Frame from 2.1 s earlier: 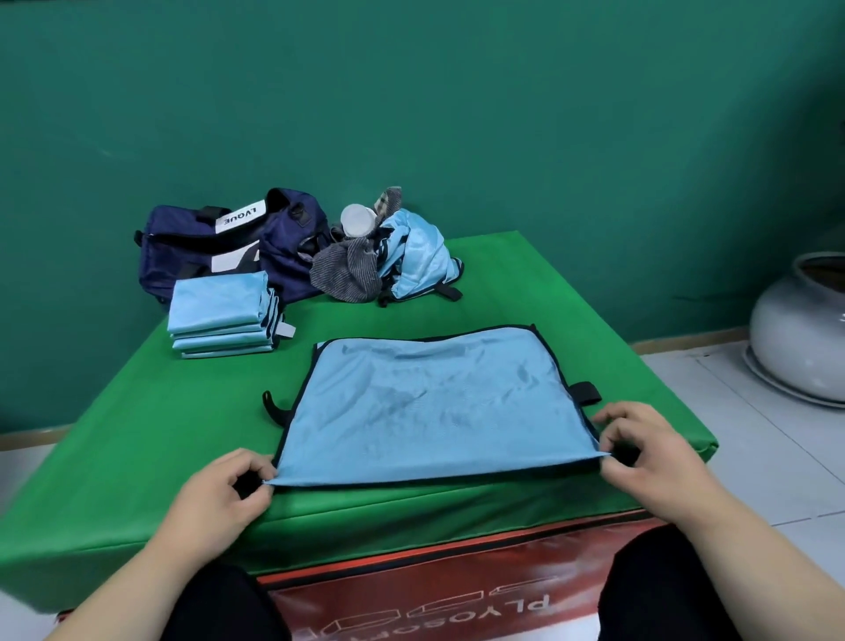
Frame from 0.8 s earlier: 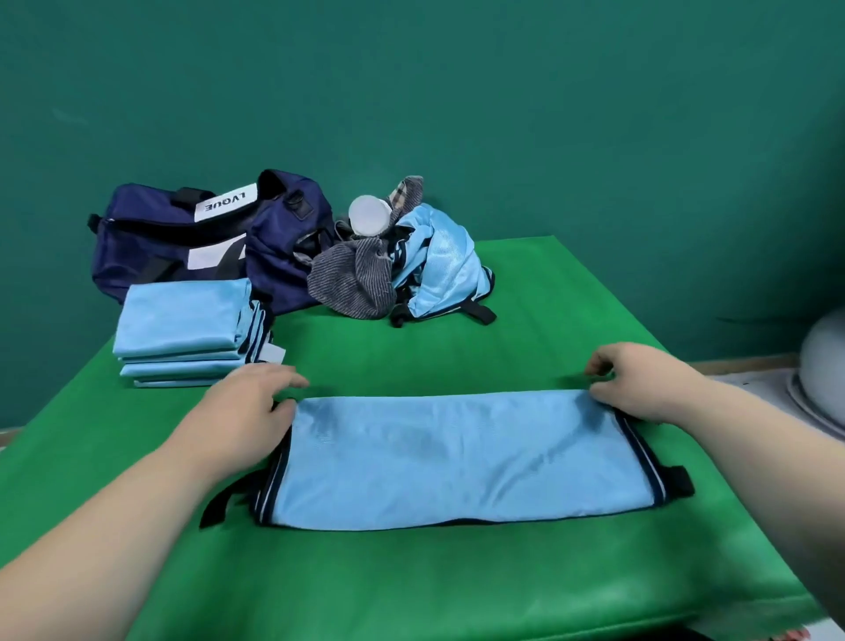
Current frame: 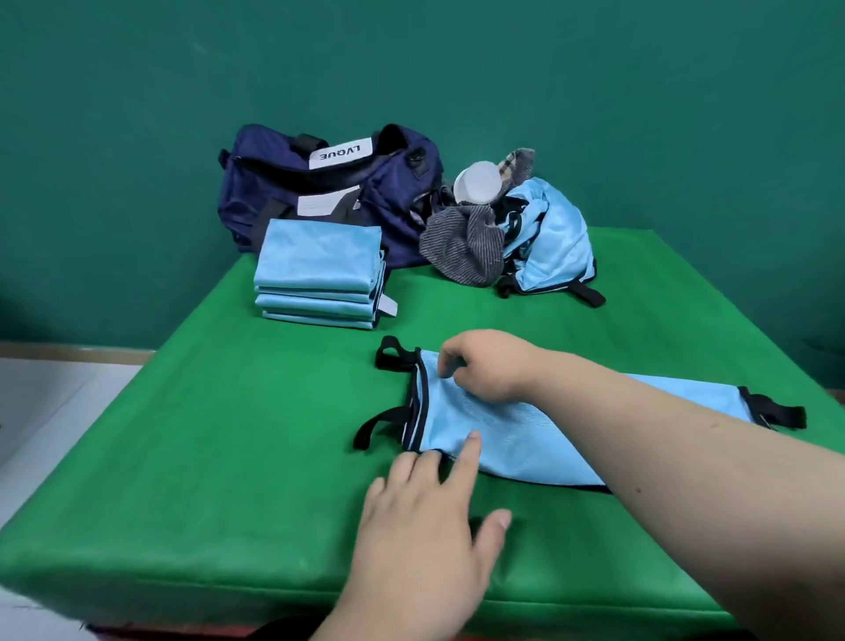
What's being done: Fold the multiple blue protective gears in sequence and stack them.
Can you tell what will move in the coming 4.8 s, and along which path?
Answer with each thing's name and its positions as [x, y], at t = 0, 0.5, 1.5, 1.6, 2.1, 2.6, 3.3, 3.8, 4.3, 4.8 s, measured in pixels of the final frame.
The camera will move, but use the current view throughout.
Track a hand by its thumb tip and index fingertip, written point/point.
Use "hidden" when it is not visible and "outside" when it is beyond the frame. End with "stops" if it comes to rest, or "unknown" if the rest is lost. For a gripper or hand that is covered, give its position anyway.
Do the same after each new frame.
light blue protective gear with black straps: [554, 443] [532, 435] outside outside outside [580, 446] [543, 445] [541, 444] [541, 445] [526, 443]
left hand: [512, 515]/[477, 431] [479, 459]/[435, 399] [732, 132]/outside [696, 157]/outside unknown
right hand: [461, 372]/[440, 378] [452, 358]/[440, 358] unknown

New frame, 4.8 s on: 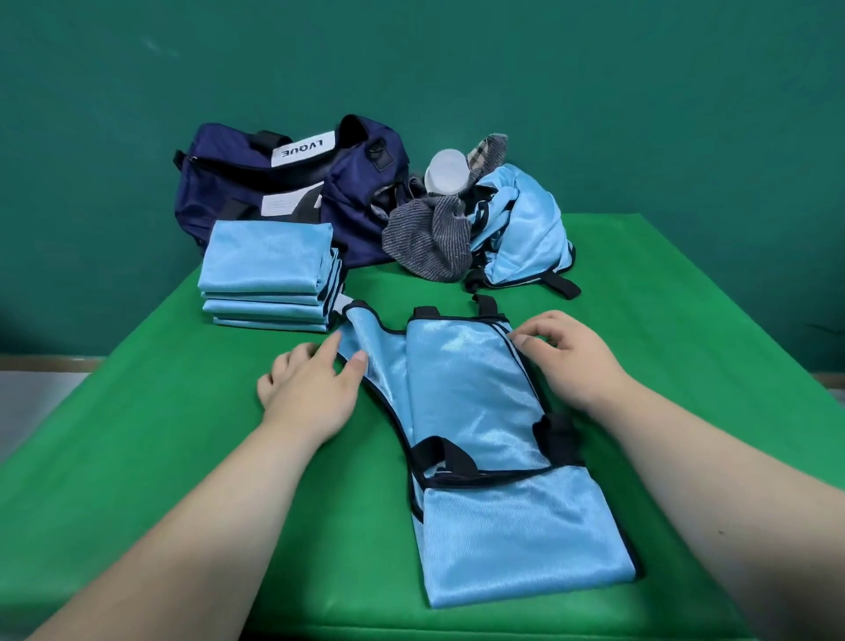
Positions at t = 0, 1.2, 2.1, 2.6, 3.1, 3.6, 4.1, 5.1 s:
light blue protective gear with black straps: [482, 449] [488, 447] [479, 447] [480, 445] [482, 449] [495, 458] [495, 459] [486, 414]
left hand: [361, 349]/[338, 329] [424, 338]/[439, 329] [404, 317]/[427, 309] [412, 315]/[438, 313] [448, 369]/[457, 348] [417, 484]/[428, 432] [426, 528]/[457, 496] [419, 390]/[426, 343]
right hand: [513, 336]/[509, 344] [511, 347]/[503, 354] [502, 356]/[509, 370] [506, 361]/[497, 349] [516, 356]/[495, 344] [596, 428]/[585, 401] [571, 518]/[556, 494] [534, 371]/[528, 344]

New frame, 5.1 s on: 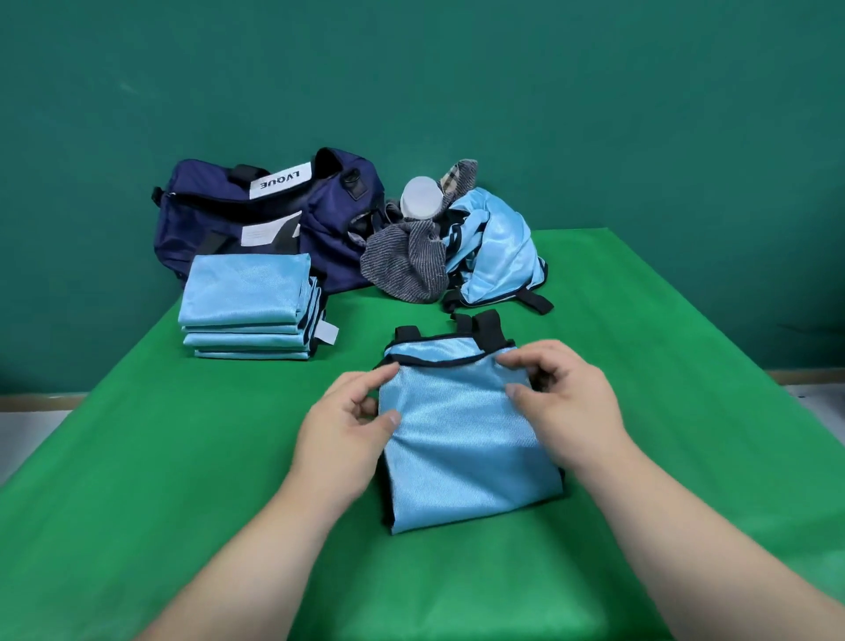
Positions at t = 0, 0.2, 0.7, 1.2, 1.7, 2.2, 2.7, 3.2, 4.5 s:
light blue protective gear with black straps: [462, 434] [457, 404] [457, 411] [498, 511] [485, 510] [482, 513] [468, 508] [479, 516] [490, 521]
left hand: [398, 413]/[401, 367] [389, 374]/[402, 323] [397, 378]/[401, 333] [457, 492]/[455, 423] [484, 519]/[452, 422] [466, 501]/[447, 415] [451, 484]/[446, 417] [456, 485]/[444, 416] [457, 478]/[454, 425]
right hand: [507, 388]/[498, 364] [494, 350]/[477, 322] [477, 365]/[468, 336] [529, 429]/[521, 393] [484, 486]/[483, 415] [477, 494]/[483, 409] [411, 574]/[479, 436] [474, 478]/[500, 407] [521, 474]/[521, 426]

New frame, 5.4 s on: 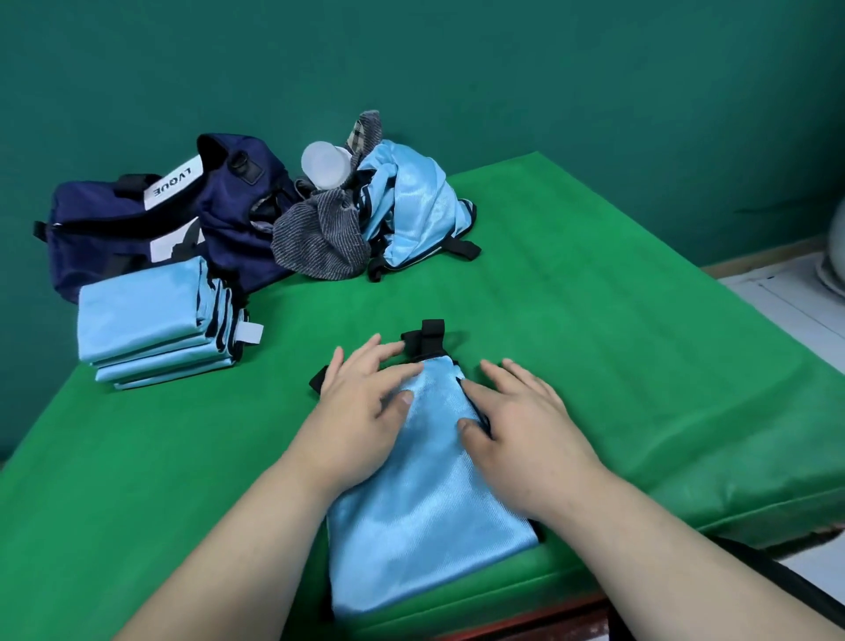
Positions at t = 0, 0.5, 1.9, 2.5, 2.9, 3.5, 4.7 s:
light blue protective gear with black straps: [422, 482] [416, 464] [418, 452] [422, 438] [425, 432] [418, 434] [173, 453]
left hand: [407, 386]/[424, 359] outside/[351, 564] [341, 506]/[305, 461] [343, 458]/[327, 418] [403, 480]/[375, 421] [411, 495]/[374, 416] [81, 513]/[113, 441]
right hand: [461, 412]/[454, 371] [495, 502]/[465, 479] [473, 421]/[487, 429] [449, 372]/[470, 388] [446, 376]/[454, 366] [422, 504]/[409, 393] [83, 542]/[151, 429]

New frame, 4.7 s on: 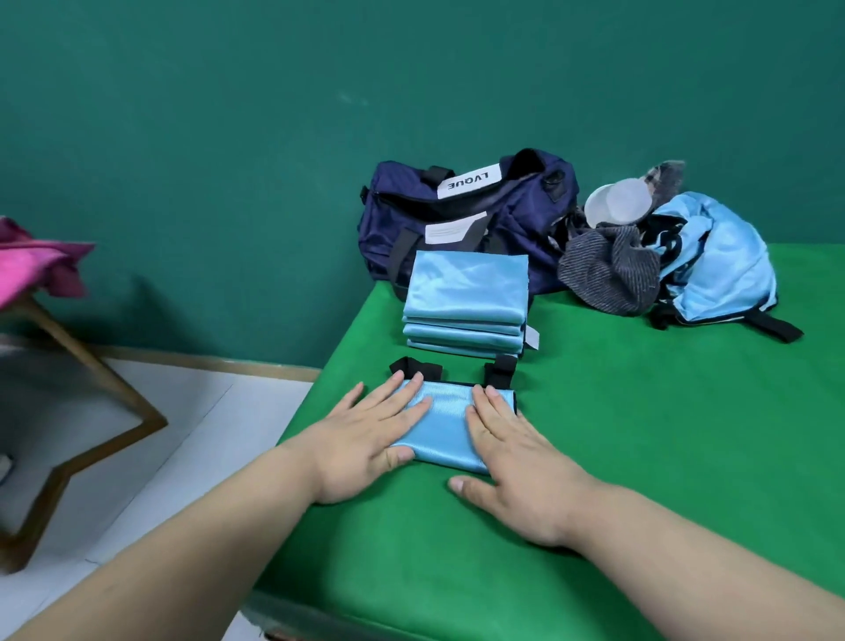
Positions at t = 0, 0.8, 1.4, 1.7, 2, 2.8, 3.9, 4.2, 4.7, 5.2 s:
light blue protective gear with black straps: [723, 264] [723, 264] [723, 264] [723, 264] [723, 264] [756, 285] outside outside outside outside
left hand: [415, 449]/[432, 394] [420, 497]/[381, 404] [706, 504]/[651, 411] [753, 411]/[702, 350] [755, 369]/[715, 319] [766, 380]/[730, 337] [801, 419]/[766, 376] [844, 484]/[795, 433] outside outside
right hand: [457, 483]/[466, 397] [520, 488]/[541, 403] [725, 463]/[738, 392] [775, 389]/[780, 341] [770, 316]/[779, 285] [828, 367]/[838, 373] outside outside outside outside

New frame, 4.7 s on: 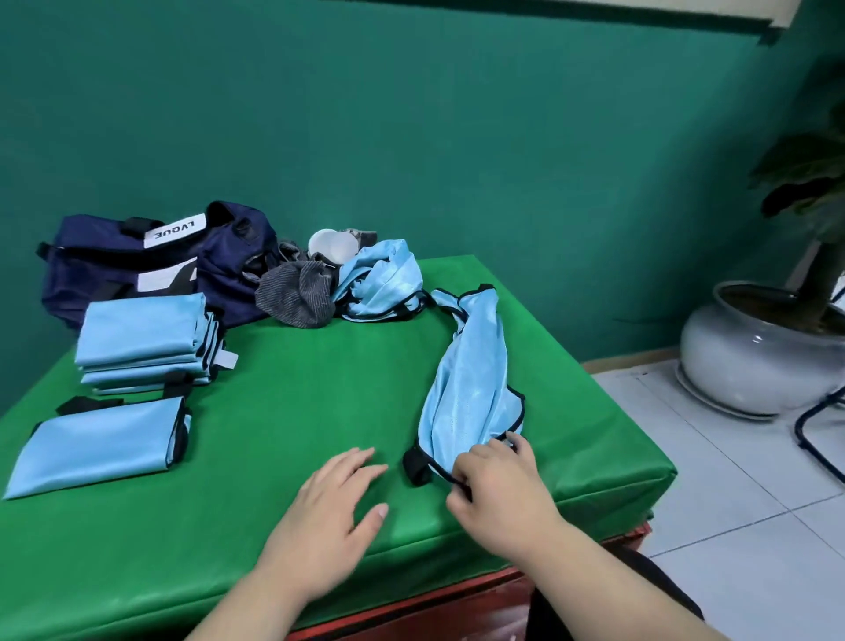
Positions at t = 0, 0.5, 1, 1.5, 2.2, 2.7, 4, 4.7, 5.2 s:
light blue protective gear with black straps: [469, 381] [488, 381] [485, 380] [430, 385] [466, 371] [440, 388] [427, 404] [446, 403] [452, 399]
left hand: [384, 506]/[387, 458] [498, 500]/[487, 455] [461, 468]/[455, 473] [384, 478]/[391, 462] [407, 429]/[414, 425] [370, 456]/[387, 464] [397, 491]/[391, 491] [391, 447]/[394, 429] [386, 404]/[395, 380]
right hand: [458, 492]/[468, 496] [532, 466]/[520, 445] [535, 457]/[515, 440] [499, 464]/[480, 451] [495, 459]/[475, 445] [443, 470]/[440, 427] [441, 461]/[428, 450] [463, 450]/[453, 451] [472, 437]/[457, 439]

